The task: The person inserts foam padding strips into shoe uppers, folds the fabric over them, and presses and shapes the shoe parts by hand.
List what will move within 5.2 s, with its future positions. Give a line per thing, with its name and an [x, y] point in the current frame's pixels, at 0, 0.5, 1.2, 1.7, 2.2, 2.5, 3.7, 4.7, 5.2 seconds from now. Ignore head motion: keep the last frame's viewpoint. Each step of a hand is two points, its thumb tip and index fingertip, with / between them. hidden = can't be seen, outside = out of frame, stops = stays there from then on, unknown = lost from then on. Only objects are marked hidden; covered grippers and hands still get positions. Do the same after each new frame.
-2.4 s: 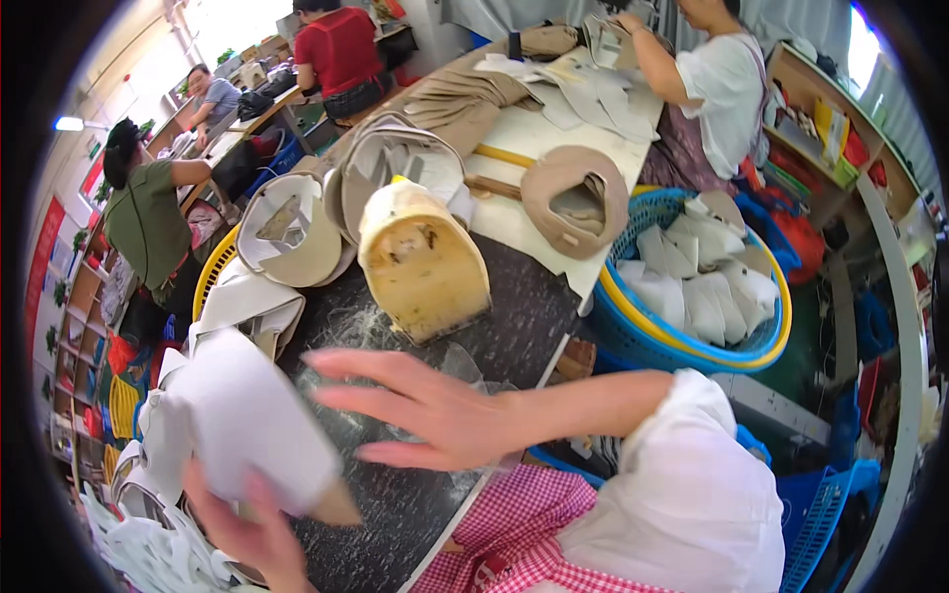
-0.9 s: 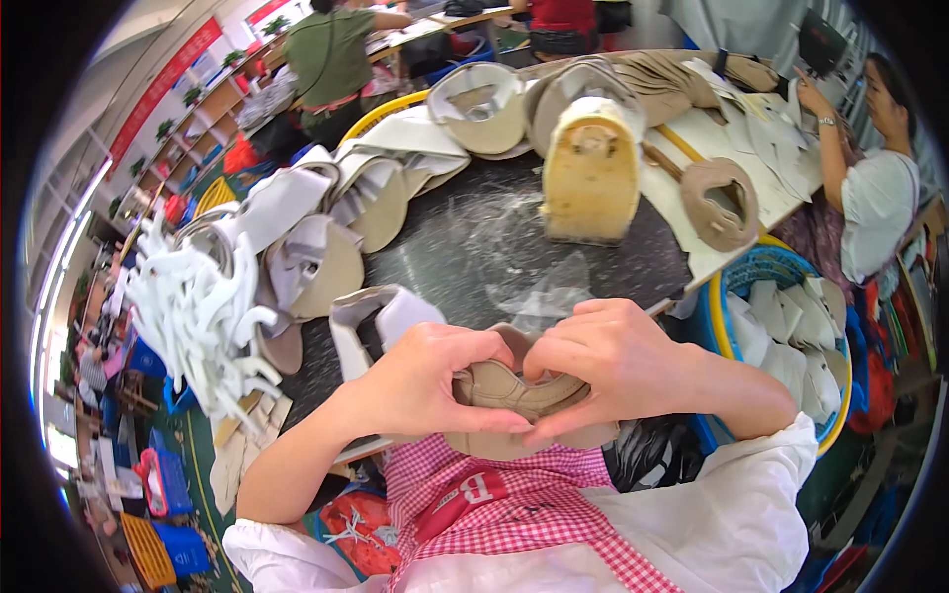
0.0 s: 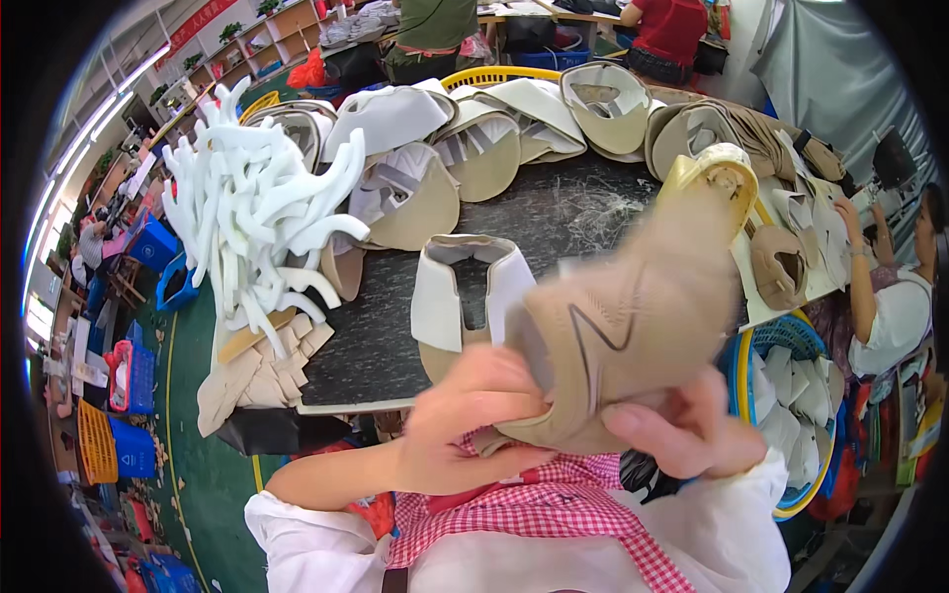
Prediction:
tan shoe upper with white lining: [620, 338] [357, 367] [354, 344] [353, 330] [347, 307] [361, 314] [373, 292] [359, 292] [373, 282]
left hand: [527, 449]/[530, 395] [398, 386]/[384, 348] [408, 384]/[410, 367] [414, 373]/[415, 349] [415, 386]/[415, 372] [386, 381]/[386, 360] [403, 367]/[395, 369] [389, 365]/[391, 348] [401, 370]/[399, 350]
right hand: [596, 435]/[579, 384] [446, 382]/[426, 360] [440, 342]/[439, 341] [436, 329]/[425, 322] [405, 326]/[397, 314] [439, 353]/[428, 343] [417, 343]/[423, 333] [420, 339]/[410, 329] [436, 334]/[431, 319]

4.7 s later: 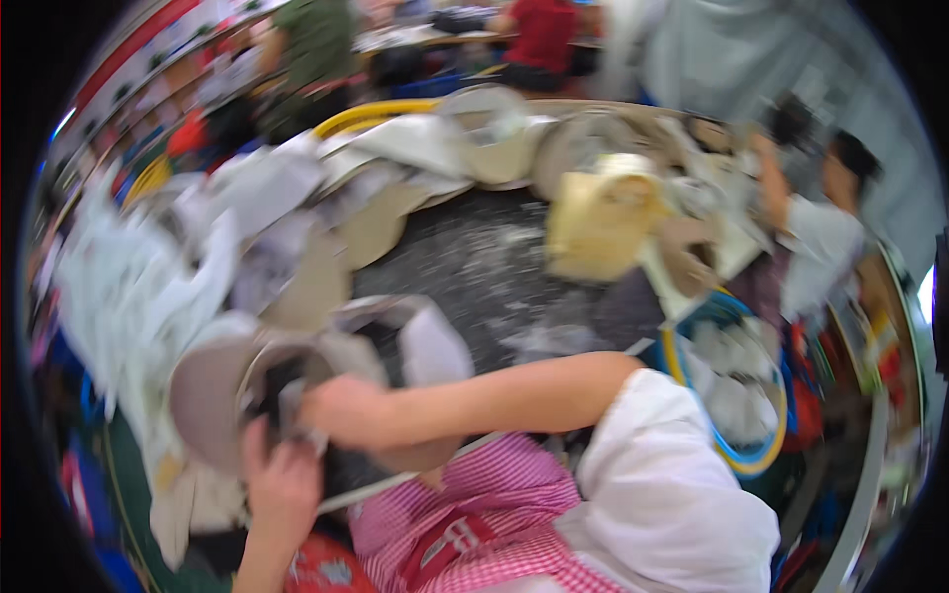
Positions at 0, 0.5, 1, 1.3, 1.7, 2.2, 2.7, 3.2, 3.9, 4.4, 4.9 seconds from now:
tan shoe upper with white lining: [259, 397] [245, 412] [247, 420] [251, 406] [258, 412] [261, 423] [263, 433] [257, 427] [291, 460] [278, 459] [328, 455]
left hand: [313, 467]/[309, 449] [326, 468]/[318, 448] [317, 463]/[318, 428] [330, 452]/[326, 418] [338, 450]/[344, 421] [327, 471]/[325, 453] [321, 470]/[317, 439] [326, 462]/[315, 427] [342, 459]/[335, 431] [360, 460]/[349, 424] [388, 485]/[361, 447]
right hand: [335, 428]/[322, 420] [348, 425]/[337, 410] [339, 415]/[336, 398] [335, 402]/[333, 394] [323, 368]/[322, 357] [367, 429]/[359, 407] [380, 448]/[361, 406] [395, 429]/[367, 417] [401, 441]/[370, 427] [389, 438]/[349, 428] [405, 419]/[371, 408]

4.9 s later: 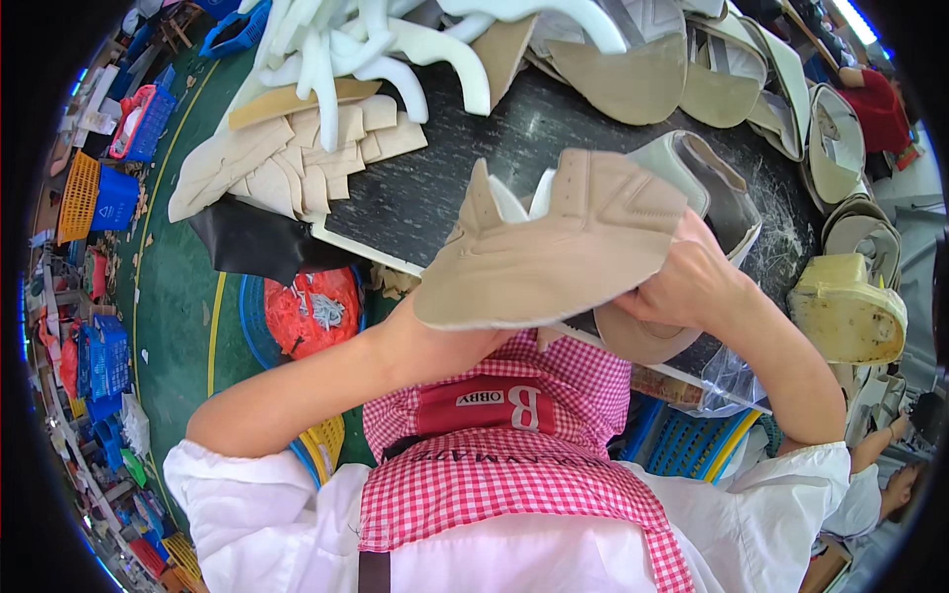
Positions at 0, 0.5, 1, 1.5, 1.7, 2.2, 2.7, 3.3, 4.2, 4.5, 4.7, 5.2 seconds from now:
tan shoe upper with white lining: [552, 249] [627, 210] [584, 248] [690, 312] [811, 417] [840, 397] stops
tan shoe upper with white lining: [697, 230] [697, 230] [697, 230] [697, 230] [697, 230] [694, 291] [649, 273] [622, 254] stops
white foam padding strip: hidden hidden hidden hidden hidden hidden hidden hidden [719, 134] [658, 191] [639, 171] [635, 171]
left hand: [528, 317]/[545, 258] [573, 337]/[557, 257] [537, 359]/[546, 327] [583, 503]/[559, 498] [695, 529]/[719, 514] [638, 301]/[691, 289] [595, 274]/[636, 243] outside [599, 163]/[597, 103] [579, 185]/[562, 167] [577, 170]/[559, 154] [575, 170]/[563, 152]
right hand: [613, 275]/[592, 234] [638, 301]/[626, 263] [602, 358]/[626, 326] [541, 491]/[608, 449] [682, 535]/[703, 514] [827, 403]/[850, 406] [670, 197]/[656, 159] outside [719, 130]/[709, 106] [688, 214]/[693, 200] [668, 200]/[678, 192] [669, 197]/[679, 194]

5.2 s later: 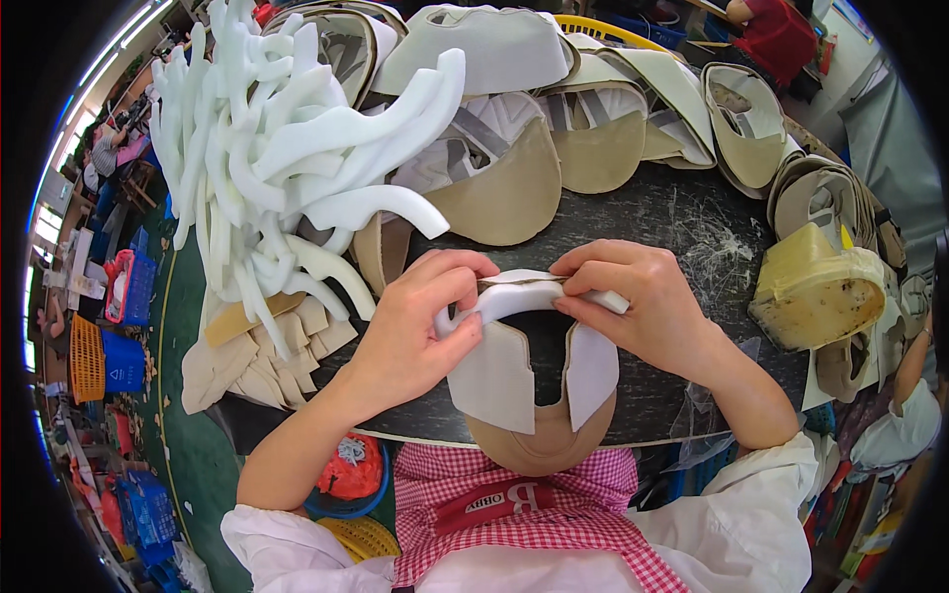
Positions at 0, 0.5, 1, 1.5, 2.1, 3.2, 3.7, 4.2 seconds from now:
tan shoe upper with white lining: [534, 378] [527, 379] [536, 365] [491, 405] [474, 412] [512, 408] [562, 374] [580, 381]
white foam padding strip: [525, 296] [526, 286] [507, 276] [539, 315] [529, 334] [535, 310] [529, 352] [566, 330]
left hand: [472, 320]/[453, 311] [480, 296]/[464, 280] [518, 376]/[523, 362] [467, 354]/[455, 335] [466, 342]/[461, 334] [534, 333]/[526, 318] [512, 371]/[504, 355] [510, 380]/[562, 346]
right hand: [567, 303]/[577, 294] [565, 303]/[551, 252] [525, 279]/[534, 266] [554, 313]/[557, 298] [507, 324]/[521, 311] [573, 439]/[578, 423] [581, 348]/[592, 337] [580, 329]/[584, 294]

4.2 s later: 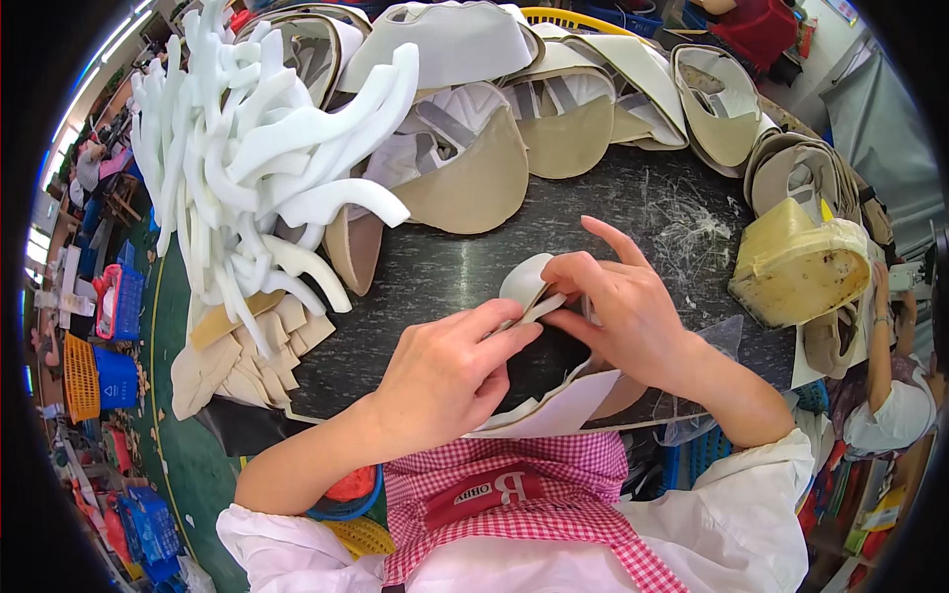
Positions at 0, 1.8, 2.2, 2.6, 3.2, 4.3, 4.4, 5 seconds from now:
tan shoe upper with white lining: [552, 363] [553, 294] [535, 258] [512, 263] [529, 272] [525, 296] [524, 293] [523, 274]
left hand: [482, 366]/[531, 329] [559, 372]/[570, 296] [557, 352]/[545, 272] [532, 372]/[560, 289] [554, 369]/[543, 278] [578, 380]/[559, 298] [556, 360]/[533, 259] [522, 311]/[507, 242]
right hand: [549, 311]/[549, 275] [592, 252]/[604, 233] [644, 228]/[620, 238] [562, 213]/[565, 238] [599, 239]/[619, 222] [606, 341]/[592, 314] [608, 326]/[612, 291] [563, 383]/[589, 380]

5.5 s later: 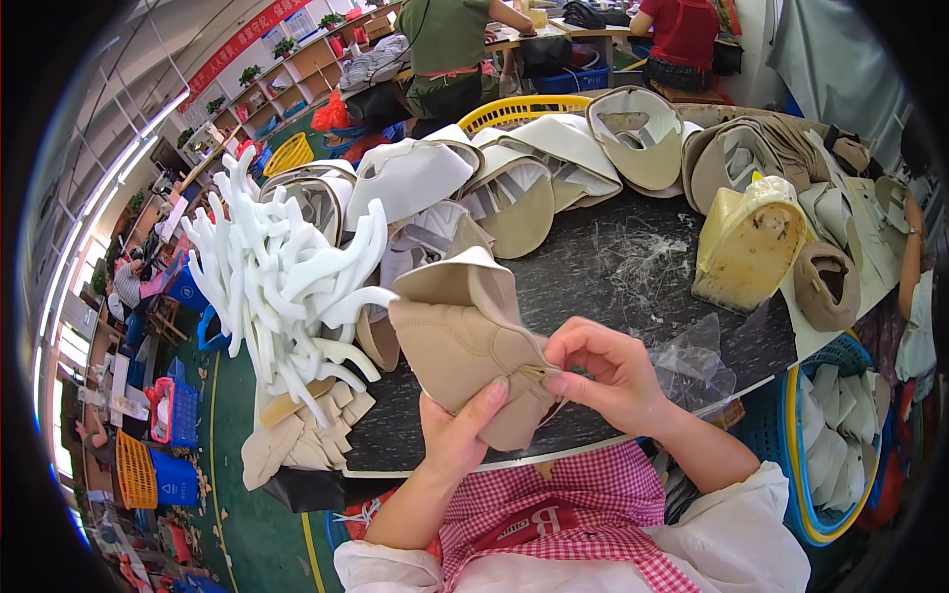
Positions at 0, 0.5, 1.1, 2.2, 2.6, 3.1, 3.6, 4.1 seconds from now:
tan shoe upper with white lining: [474, 348] [472, 350] [493, 376] [461, 381] [460, 373] [459, 379] [439, 382] [447, 345]
left hand: [494, 390]/[479, 336] [498, 403]/[481, 349] [483, 410]/[488, 364] [505, 427]/[508, 374] [482, 424]/[475, 373] [490, 430]/[490, 380] [471, 433]/[479, 372] [421, 388]/[450, 336]
right hand: [543, 389]/[541, 357] [526, 391]/[536, 374] [523, 427]/[545, 414] [510, 340]/[499, 336] [524, 332]/[511, 329] [529, 336]/[516, 338] [486, 346]/[491, 350] [531, 294]/[541, 302]

